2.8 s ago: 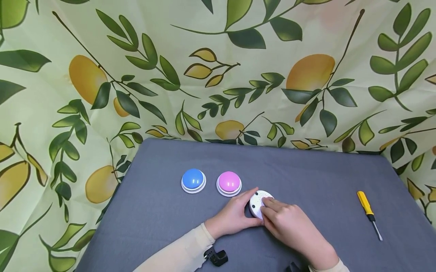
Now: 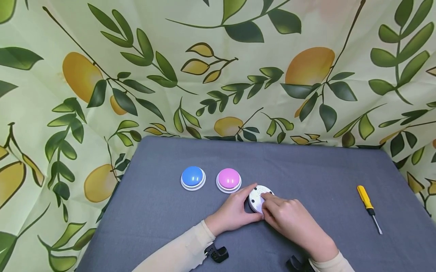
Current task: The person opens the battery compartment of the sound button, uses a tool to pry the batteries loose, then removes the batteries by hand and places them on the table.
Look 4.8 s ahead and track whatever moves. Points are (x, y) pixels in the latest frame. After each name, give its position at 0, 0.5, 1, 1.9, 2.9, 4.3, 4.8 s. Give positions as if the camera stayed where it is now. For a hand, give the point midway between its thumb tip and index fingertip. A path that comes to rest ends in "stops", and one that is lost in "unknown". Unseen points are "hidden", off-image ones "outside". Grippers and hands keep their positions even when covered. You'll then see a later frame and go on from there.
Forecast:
small white battery cover: hidden hidden hidden (290, 177) (294, 158) stops
yellow-handled screwdriver: (369, 206) (369, 206) (369, 206) (369, 206) (369, 206) (365, 197) (323, 186)
right hand: (267, 210) (268, 210) (262, 211) (292, 183) (299, 161) (369, 198) (322, 187)

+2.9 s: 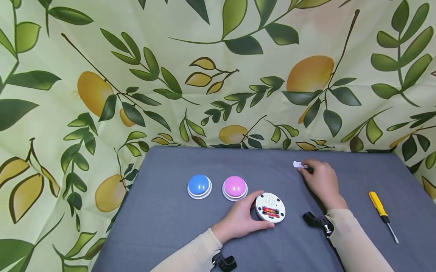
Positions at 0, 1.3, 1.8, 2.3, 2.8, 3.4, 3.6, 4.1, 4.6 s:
yellow-handled screwdriver: (382, 213) (376, 203) (328, 192) (300, 203) (295, 207) (306, 207) (306, 206) (309, 204) (311, 203)
right hand: (305, 167) (381, 204) (329, 193) (300, 204) (296, 208) (306, 206) (307, 205) (312, 202) (316, 201)

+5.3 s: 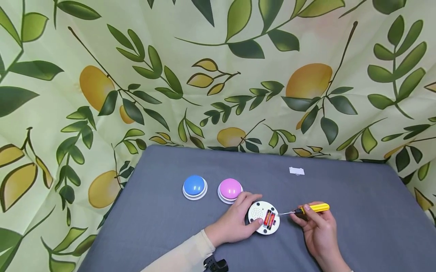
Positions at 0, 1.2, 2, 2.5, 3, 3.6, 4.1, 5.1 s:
yellow-handled screwdriver: (307, 210) (297, 216) (299, 212) (304, 215) (316, 208) (353, 215) stops
red and black battery: (271, 221) (267, 215) (265, 213) (265, 214) (266, 213) (266, 214) (266, 212) (267, 209)
left hand: (265, 211) (269, 223) (269, 224) (269, 223) (269, 224) (270, 223) (269, 222) (262, 212)
right hand: (311, 208) (298, 216) (302, 210) (305, 209) (314, 200) (353, 210) (350, 197) (271, 214)

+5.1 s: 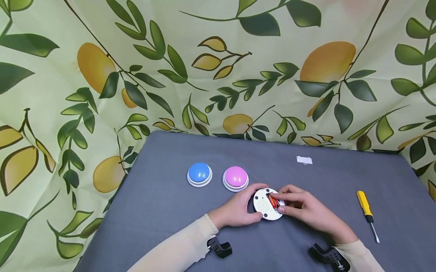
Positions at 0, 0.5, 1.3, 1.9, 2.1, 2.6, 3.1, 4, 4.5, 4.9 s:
red and black battery: (275, 200) (279, 192) (304, 172) (302, 169) (304, 173) stops
red and black battery: (271, 202) (272, 200) (273, 201) (273, 201) (273, 202) (275, 202) (278, 202) (313, 176) (311, 175) (310, 174)
right hand: (279, 205) (284, 193) (309, 173) (307, 174) (307, 176) (275, 209) (275, 204) (314, 178) stops

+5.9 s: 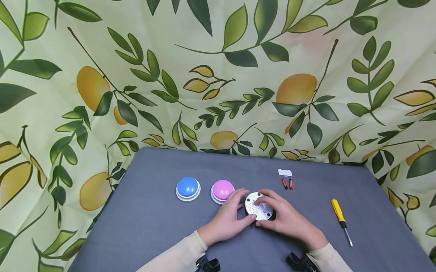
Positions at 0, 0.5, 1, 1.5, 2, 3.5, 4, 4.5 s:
purple sound button with white base: (259, 207) (251, 178) (235, 165) (227, 165) stops
pink sound button with white base: (223, 191) (225, 192) (225, 192) (225, 192) (228, 193) (247, 204) (245, 202) (243, 202)
left hand: (255, 205) (232, 192) (231, 193) (232, 193) (235, 196) (250, 206) stops
right hand: (258, 217) (249, 185) (234, 171) (226, 170) (242, 191) (252, 197) (254, 208) (250, 215)

